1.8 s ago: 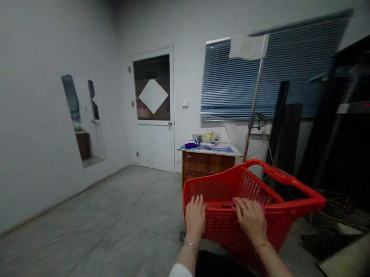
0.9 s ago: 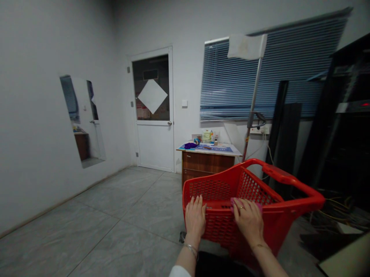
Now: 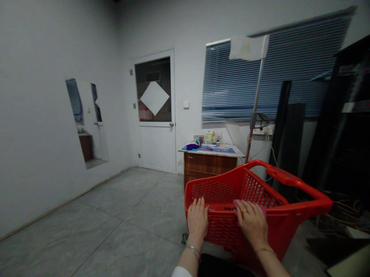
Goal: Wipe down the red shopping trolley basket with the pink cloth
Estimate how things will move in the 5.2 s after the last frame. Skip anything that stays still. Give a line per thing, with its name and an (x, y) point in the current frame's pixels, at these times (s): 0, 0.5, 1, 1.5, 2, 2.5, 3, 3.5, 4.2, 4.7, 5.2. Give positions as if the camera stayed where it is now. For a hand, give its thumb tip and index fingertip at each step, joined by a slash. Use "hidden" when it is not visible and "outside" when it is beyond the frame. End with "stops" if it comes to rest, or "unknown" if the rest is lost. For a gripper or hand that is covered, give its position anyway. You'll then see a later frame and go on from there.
pink cloth: (251, 207) (238, 209) (265, 206) (226, 209) (269, 205) (229, 210) (280, 205) (231, 208) (231, 209) (276, 205) (225, 209)
right hand: (239, 209)/(237, 201) (224, 208)/(226, 202) (249, 206)/(249, 201) (216, 210)/(215, 203) (255, 206)/(255, 200) (218, 212)/(217, 204) (264, 205)/(264, 198) (222, 210)/(220, 203) (222, 212)/(219, 203) (261, 206)/(260, 199) (214, 212)/(211, 202)

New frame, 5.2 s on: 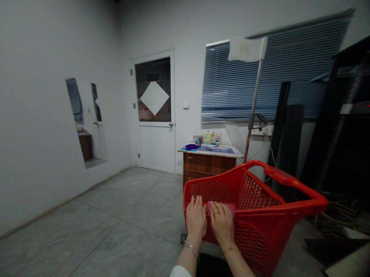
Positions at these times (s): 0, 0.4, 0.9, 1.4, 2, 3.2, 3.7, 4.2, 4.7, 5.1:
pink cloth: (223, 209) (278, 203) (223, 208) (274, 204) (228, 208) (272, 204) (225, 208) (275, 204) (223, 207) (271, 205)
right hand: (212, 211)/(209, 202) (262, 204)/(261, 196) (212, 209)/(210, 202) (261, 203)/(260, 198) (219, 210)/(216, 202) (256, 205)/(255, 198) (213, 211)/(211, 201) (261, 205)/(261, 197) (214, 211)/(212, 202) (259, 206)/(258, 198)

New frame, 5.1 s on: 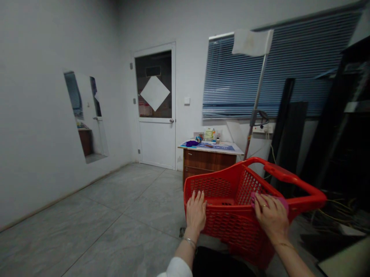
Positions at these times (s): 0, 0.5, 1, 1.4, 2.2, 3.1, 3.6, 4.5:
pink cloth: (271, 202) (224, 203) (260, 203) (227, 203) (226, 203) (226, 204) (279, 201) (259, 203)
right hand: (258, 202)/(258, 195) (214, 207)/(213, 198) (247, 203)/(247, 196) (217, 206)/(216, 198) (214, 206)/(214, 198) (216, 206)/(215, 198) (265, 201)/(263, 194) (247, 202)/(246, 196)

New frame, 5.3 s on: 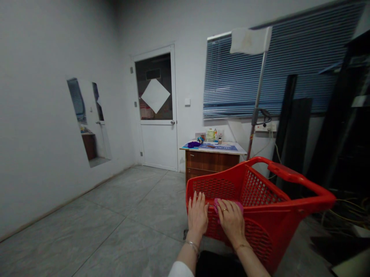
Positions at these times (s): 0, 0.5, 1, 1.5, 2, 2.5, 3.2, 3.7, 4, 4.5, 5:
pink cloth: (230, 205) (277, 203) (229, 206) (278, 204) (229, 206) (260, 205) (275, 204) (233, 206) (239, 206) (266, 204) (236, 207)
right hand: (219, 207)/(218, 200) (262, 202)/(262, 197) (219, 207)/(217, 199) (262, 202)/(261, 196) (220, 209)/(216, 200) (246, 205)/(245, 199) (260, 204)/(258, 198) (223, 208)/(221, 200) (229, 207)/(227, 200) (251, 204)/(251, 198) (227, 209)/(225, 201)

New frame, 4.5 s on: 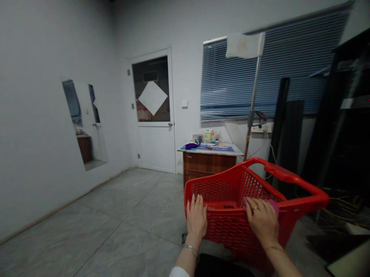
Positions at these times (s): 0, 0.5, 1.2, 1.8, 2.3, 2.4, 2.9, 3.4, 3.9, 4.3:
pink cloth: (262, 205) (233, 208) (230, 208) (274, 205) (224, 209) (225, 208) (264, 206) (224, 208) (261, 206) (223, 208)
right hand: (247, 205)/(247, 199) (224, 210)/(222, 202) (219, 207)/(219, 202) (259, 204)/(259, 198) (212, 208)/(212, 203) (214, 209)/(213, 203) (249, 207)/(250, 200) (214, 212)/(212, 202) (247, 207)/(247, 199) (212, 211)/(210, 202)

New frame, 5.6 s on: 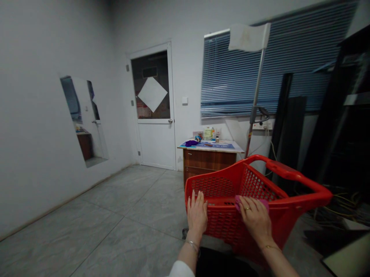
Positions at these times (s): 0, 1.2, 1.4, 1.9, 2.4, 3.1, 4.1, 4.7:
pink cloth: (253, 203) (274, 201) (243, 203) (258, 202) (232, 205) (278, 200) (270, 200) (254, 203)
left hand: (204, 203)/(204, 193) (205, 204)/(206, 193) (205, 204)/(206, 193) (204, 203)/(205, 193) (205, 204)/(206, 193) (203, 203)/(205, 193) (203, 203)/(204, 193) (228, 204)/(226, 191)
right hand: (241, 205)/(240, 197) (258, 200)/(258, 195) (232, 205)/(230, 198) (246, 203)/(245, 196) (223, 206)/(221, 198) (265, 201)/(263, 193) (258, 204)/(255, 195) (243, 203)/(240, 197)

